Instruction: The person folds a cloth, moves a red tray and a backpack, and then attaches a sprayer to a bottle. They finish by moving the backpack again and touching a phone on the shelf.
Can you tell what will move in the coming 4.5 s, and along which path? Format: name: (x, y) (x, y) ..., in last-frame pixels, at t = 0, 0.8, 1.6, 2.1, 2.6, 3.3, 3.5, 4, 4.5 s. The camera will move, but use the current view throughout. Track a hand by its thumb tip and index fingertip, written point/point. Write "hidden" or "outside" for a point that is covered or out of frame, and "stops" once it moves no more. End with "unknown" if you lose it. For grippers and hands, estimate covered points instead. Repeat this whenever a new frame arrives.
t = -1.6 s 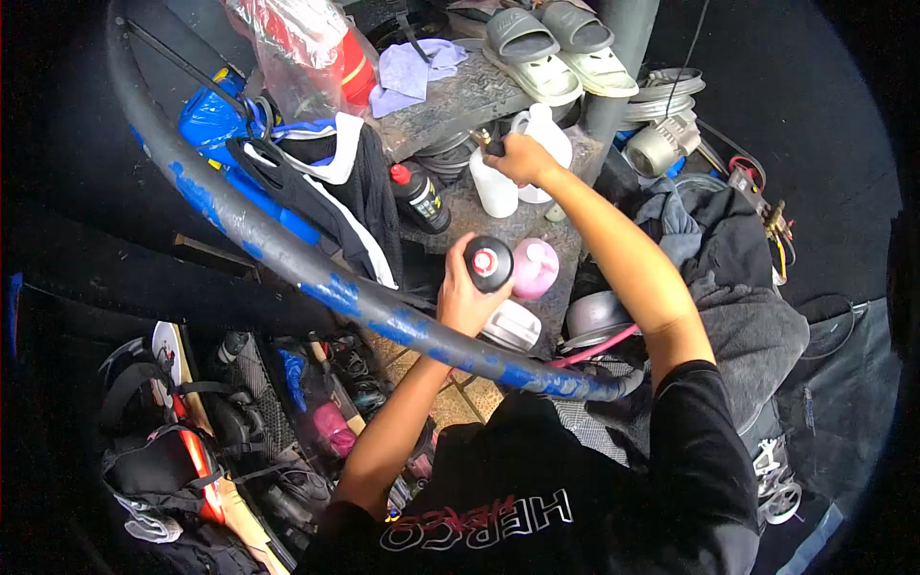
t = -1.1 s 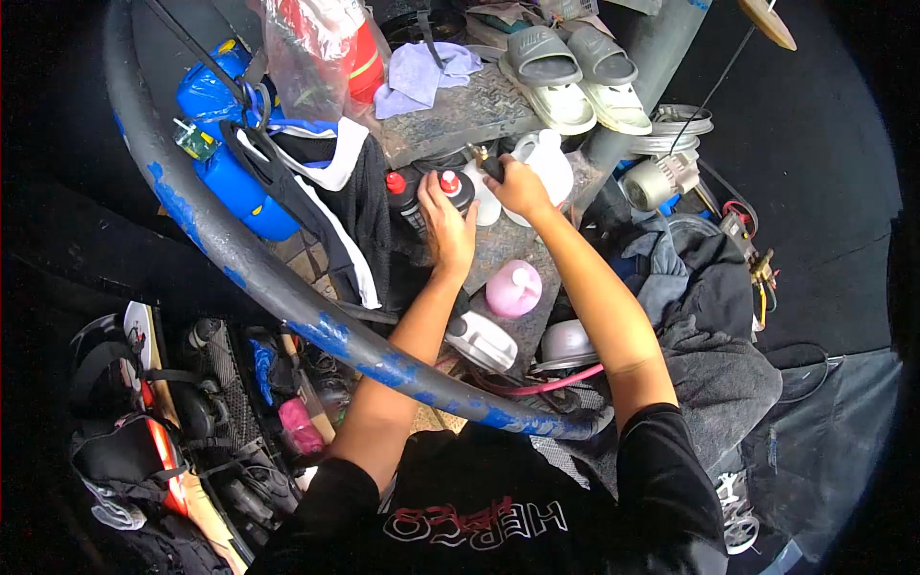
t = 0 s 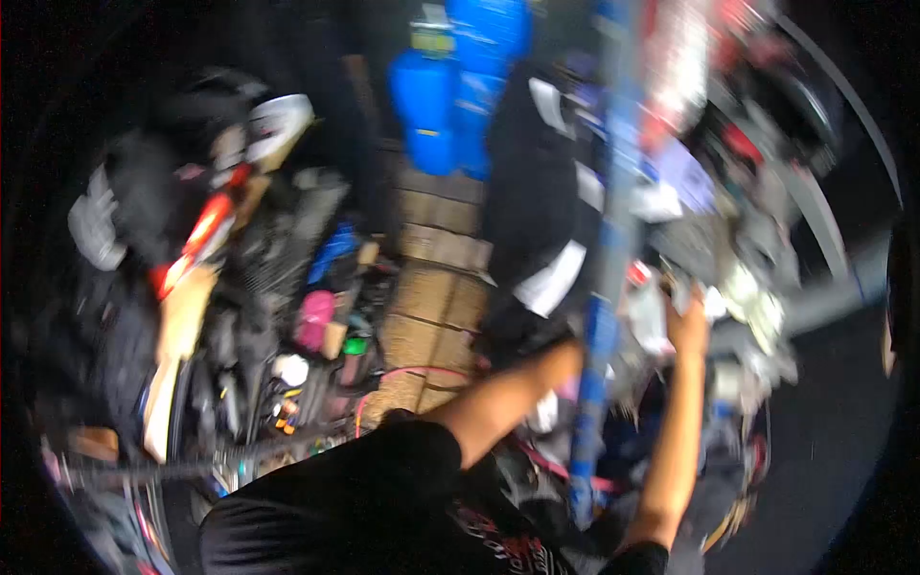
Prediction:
white foam sprayer bottle with brass nozzle: (650, 315) hidden (604, 440) (604, 440) (612, 421) (606, 433) (627, 432) (721, 409) (727, 309)
left hand: (621, 297)/(624, 262) (439, 428)/(438, 417) (338, 415)/(330, 416) (595, 465)/(600, 463) (670, 412)/(633, 400) (651, 396)/(635, 383) (654, 405)/(649, 391) (662, 403)/(642, 397) (667, 403)/(647, 395)
right hand: (666, 299)/(690, 280) (705, 350)/(720, 320) (627, 530)/(628, 523) (651, 433)/(656, 434) (561, 429)/(567, 434) (568, 423)/(572, 432) (622, 414)/(622, 427) (736, 406)/(727, 426) (745, 329)/(737, 347)

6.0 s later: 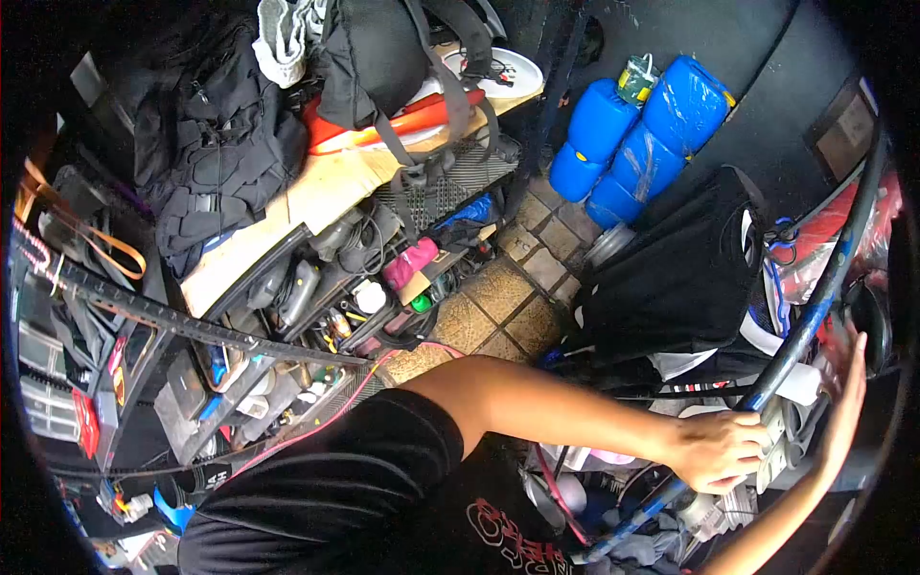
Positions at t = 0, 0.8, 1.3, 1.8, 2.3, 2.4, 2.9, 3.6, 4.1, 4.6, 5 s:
white foam sprayer bottle with brass nozzle: hidden hidden (692, 505) (668, 485) (663, 472) (671, 472) (757, 506) hidden hidden hidden (843, 352)
left hand: (732, 484)/(738, 470) (405, 371)/(406, 364) (627, 481)/(644, 486) (686, 500)/(688, 492) (704, 503)/(697, 493) (707, 502)/(699, 493) (701, 495)/(712, 489) (768, 495)/(760, 488) (785, 513)/(806, 491) (824, 403)/(814, 390) (820, 400)/(812, 393)
right hand: (864, 345)/(850, 323) (754, 367)/(779, 363) (674, 507)/(670, 510) (615, 482)/(631, 490) (615, 471)/(640, 469) (619, 476)/(643, 473) (690, 524)/(711, 528) outside (694, 534)/(752, 513) (787, 440)/(813, 438) (796, 354)/(826, 353)

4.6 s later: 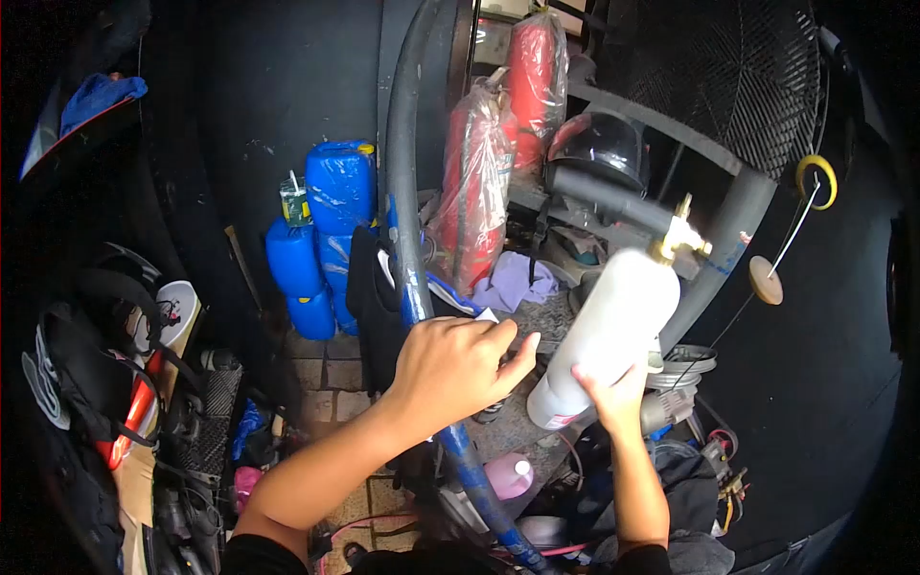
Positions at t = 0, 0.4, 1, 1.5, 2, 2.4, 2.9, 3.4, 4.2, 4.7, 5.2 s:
white foam sprayer bottle with brass nozzle: (612, 328) (547, 257) (460, 251) (460, 252) (463, 246) (459, 250) (467, 241) (483, 230) (633, 250) (511, 214) (492, 233)
left hand: (528, 341)/(496, 352) (529, 338)/(500, 354) (525, 334)/(497, 348) (527, 333)/(498, 348) (523, 335)/(495, 349) (524, 334)/(497, 349) (522, 332)/(495, 347) (523, 333)/(503, 341) (544, 348)/(517, 245) (517, 322)/(499, 333) (522, 324)/(500, 346)
right hand: (568, 376)/(610, 330) (497, 314)/(538, 268) (445, 298)/(467, 257) (442, 299)/(474, 252) (465, 289)/(484, 230) (452, 294)/(482, 238) (455, 277)/(493, 220) (463, 263)/(502, 205) (603, 308)/(534, 249) (481, 236)/(521, 192) (453, 269)/(490, 224)

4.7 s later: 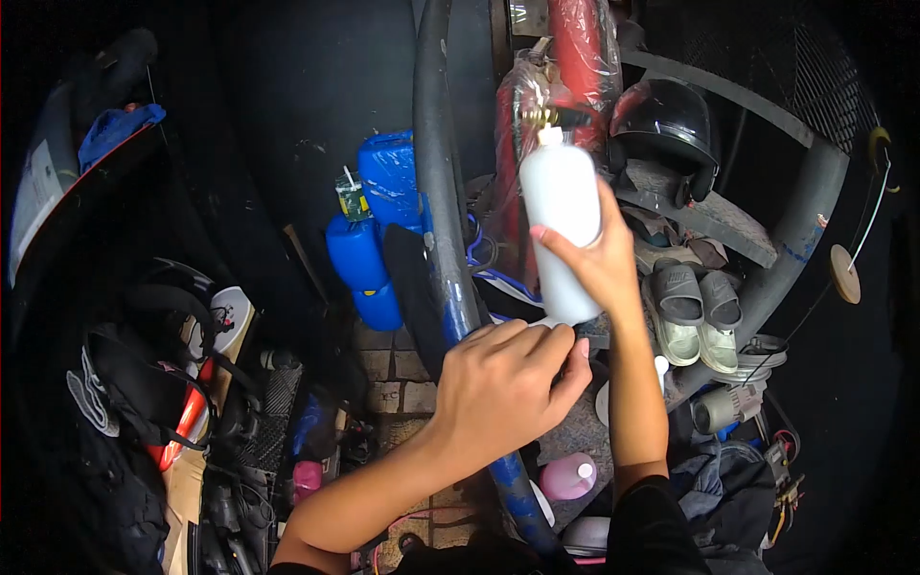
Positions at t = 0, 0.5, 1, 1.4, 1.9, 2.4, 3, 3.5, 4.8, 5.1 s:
white foam sprayer bottle with brass nozzle: (562, 221) (551, 234) (521, 249) (524, 252) (525, 279) hidden hidden hidden hidden hidden
left hand: (579, 344)/(558, 358) (585, 347)/(558, 374) (584, 346)/(557, 371) (582, 347)/(554, 372) (580, 355)/(570, 357) (475, 560)/(480, 532) outside outside (182, 373)/(155, 357) (162, 356)/(166, 362)
right hand: (538, 232)/(582, 176) (514, 265)/(551, 213) (496, 278)/(530, 236) (507, 290)/(548, 245) (624, 334)/(616, 322) (425, 545)/(456, 490) (261, 545)/(225, 503) (233, 560)/(241, 553) (262, 387)/(261, 386) (219, 444)/(225, 428)

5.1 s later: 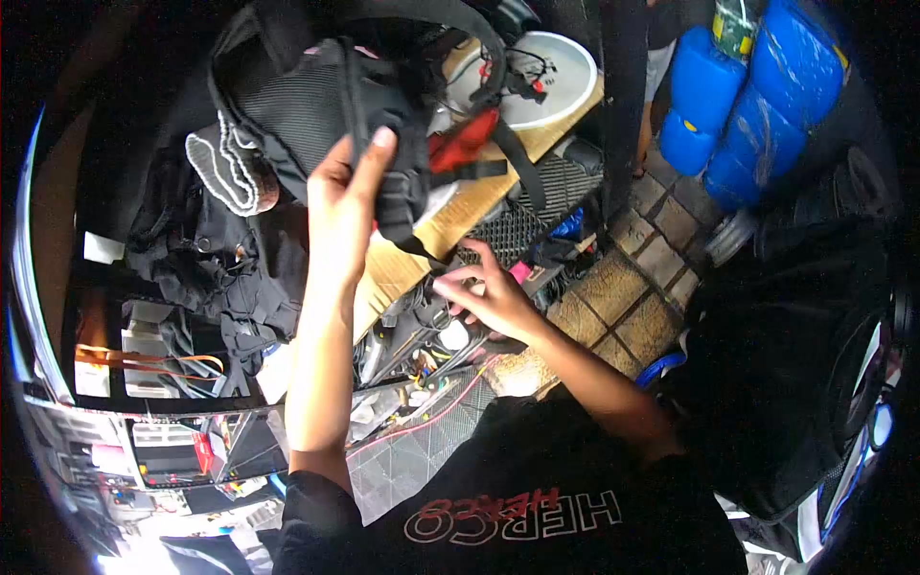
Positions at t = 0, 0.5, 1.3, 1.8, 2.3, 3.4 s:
small black backpack with loose straps: (328, 115) (320, 101) (311, 126) (311, 126) (311, 126) hidden
left hand: (391, 136)/(398, 142) (402, 180)/(399, 178) (301, 298)/(294, 289) (260, 462)/(262, 456) (219, 449)/(208, 450) (384, 430)/(386, 427)
right hand: (441, 290)/(461, 247) (451, 242)/(451, 262) (541, 319)/(547, 327) (418, 426)/(424, 410) (421, 446)/(433, 430) (544, 466)/(545, 459)

